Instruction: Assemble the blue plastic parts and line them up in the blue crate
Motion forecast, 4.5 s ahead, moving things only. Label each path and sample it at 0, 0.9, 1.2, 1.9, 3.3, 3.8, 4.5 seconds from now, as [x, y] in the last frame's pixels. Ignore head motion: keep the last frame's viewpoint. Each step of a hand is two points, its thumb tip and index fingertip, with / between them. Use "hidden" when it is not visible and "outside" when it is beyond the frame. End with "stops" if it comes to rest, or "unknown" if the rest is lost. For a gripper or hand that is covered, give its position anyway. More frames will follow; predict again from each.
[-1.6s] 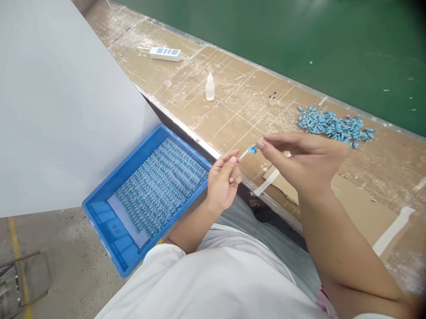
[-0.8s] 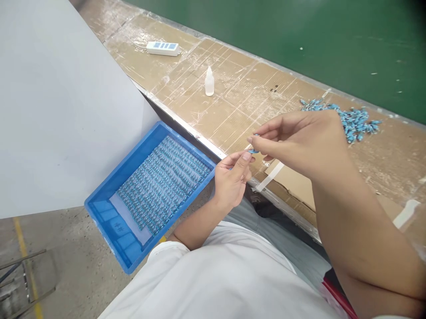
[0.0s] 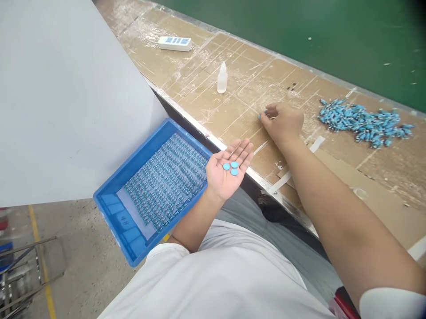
small blue figurine: hidden hidden hidden hidden [376, 150] [404, 186] [376, 191]
round blue plastic base: [234, 172] [266, 177] [301, 192] [305, 167] [305, 168] [309, 169] [330, 181]
round blue plastic base: [226, 166] [253, 177] hidden hidden hidden hidden hidden
round blue plastic base: [234, 164] [260, 174] [285, 201] hidden hidden hidden hidden
left hand: [228, 151]/[239, 142] [260, 168]/[264, 165] [298, 190]/[305, 184] [309, 168]/[305, 165] [305, 170]/[304, 163] [309, 171]/[306, 164] [332, 184]/[326, 176]
right hand: [263, 114]/[266, 109] [270, 184]/[273, 176] [305, 197]/[322, 179] [392, 156]/[405, 150] [376, 157]/[367, 150] [410, 185]/[405, 180] [381, 194]/[373, 195]

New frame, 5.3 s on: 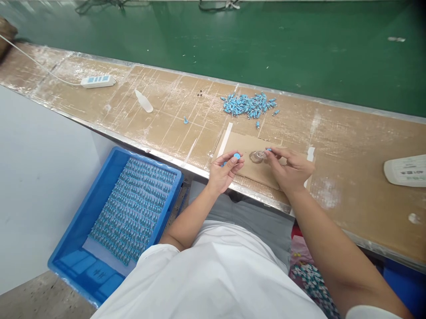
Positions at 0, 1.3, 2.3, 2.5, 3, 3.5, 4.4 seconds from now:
small blue figurine: [268, 152] [261, 162] [257, 162] [258, 161] [268, 164] [268, 166] [270, 171]
round blue plastic base: [237, 156] [250, 163] [248, 164] [250, 164] [259, 167] [260, 169] [264, 180]
left hand: [237, 157]/[235, 152] [250, 164]/[250, 159] [249, 164]/[249, 159] [251, 164]/[250, 160] [260, 164]/[260, 162] [263, 171]/[258, 168] [269, 184]/[256, 181]
right hand: [266, 153]/[269, 150] [260, 166]/[268, 159] [256, 165]/[262, 159] [256, 165]/[263, 158] [265, 167]/[273, 161] [265, 168]/[272, 162] [266, 176]/[273, 167]

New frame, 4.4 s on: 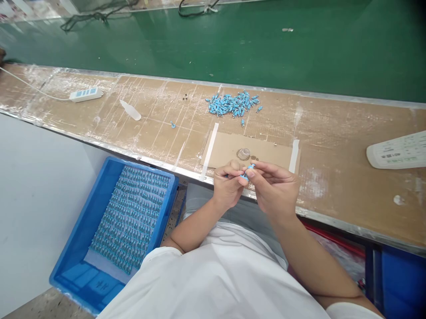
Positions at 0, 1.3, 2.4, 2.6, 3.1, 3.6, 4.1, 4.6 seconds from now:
small blue figurine: [250, 168] [262, 184] [264, 187] [268, 189] [261, 188] [264, 178] [252, 180] [207, 173]
round blue plastic base: [245, 177] [259, 196] [261, 201] [263, 201] [258, 202] [260, 190] [249, 193] [208, 185]
left hand: [247, 182]/[240, 179] [258, 197]/[252, 195] [262, 212]/[252, 198] [261, 208]/[254, 199] [257, 203]/[252, 200] [261, 203]/[253, 191] [251, 199]/[246, 194] [215, 191]/[205, 183]
right hand: [247, 173]/[253, 164] [257, 190]/[266, 180] [262, 193]/[264, 184] [264, 193]/[266, 185] [256, 196]/[260, 186] [257, 181]/[263, 176] [248, 187]/[251, 178] [208, 175]/[211, 168]

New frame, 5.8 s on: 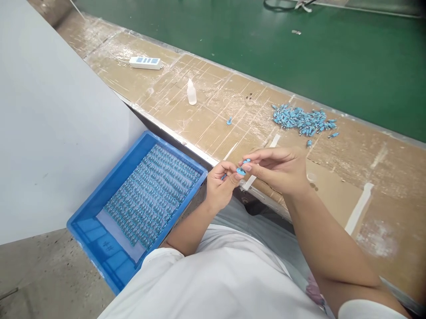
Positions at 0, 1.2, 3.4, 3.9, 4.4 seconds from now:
small blue figurine: [246, 163] [237, 123] stops
round blue plastic base: [240, 172] [236, 125] stops
left hand: [242, 173]/[236, 175] [231, 156]/[235, 158] unknown
right hand: [244, 168]/[247, 160] [271, 155]/[275, 146] unknown

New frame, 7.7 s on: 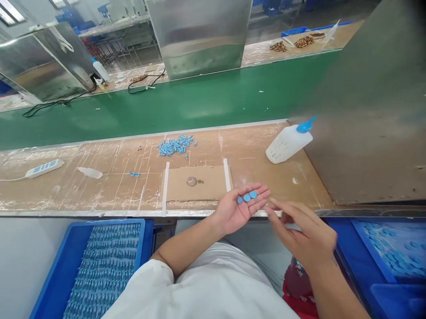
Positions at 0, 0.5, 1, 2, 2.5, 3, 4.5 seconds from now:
round blue plastic base: [240, 200] [215, 207] [193, 214] hidden hidden hidden hidden
round blue plastic base: [247, 198] [221, 202] [194, 203] hidden hidden hidden hidden
round blue plastic base: [253, 194] [227, 194] [201, 187] [169, 182] [168, 187] [173, 187] [173, 188]
small blue figurine: [196, 144] [196, 144] [196, 144] [196, 144] [198, 145] [197, 148] [191, 179]
left hand: [249, 190]/[261, 186] [225, 193]/[236, 187] [198, 197]/[200, 187] [167, 184]/[172, 180] [168, 188]/[168, 184] [172, 189]/[173, 185] [173, 190]/[174, 185]
right hand: [277, 211]/[278, 204] [229, 204]/[227, 197] [200, 192]/[203, 186] [195, 149]/[200, 151] [197, 145]/[202, 145] [197, 148]/[199, 147] [195, 179]/[192, 177]

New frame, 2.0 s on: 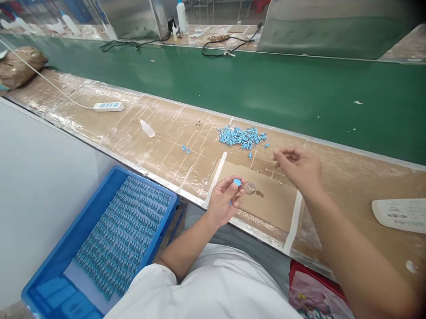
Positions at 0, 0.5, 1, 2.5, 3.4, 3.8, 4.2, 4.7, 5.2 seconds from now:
round blue plastic base: [237, 182] [223, 181] [228, 185] [230, 186] [236, 189] [244, 197] stops
small blue figurine: [267, 145] [265, 145] [268, 149] [255, 186] [266, 186] [253, 197] stops
left hand: [238, 184]/[238, 180] [225, 183]/[223, 178] [230, 188]/[228, 182] [231, 189]/[230, 182] [235, 190]/[236, 185] [243, 199]/[244, 190] stops
right hand: [273, 153]/[275, 156] [265, 144]/[269, 146] [266, 149]/[269, 149] [258, 188]/[256, 185] [266, 188]/[270, 183] [256, 200]/[261, 193] [256, 201]/[262, 195] [254, 200]/[261, 195] [252, 202]/[259, 195]

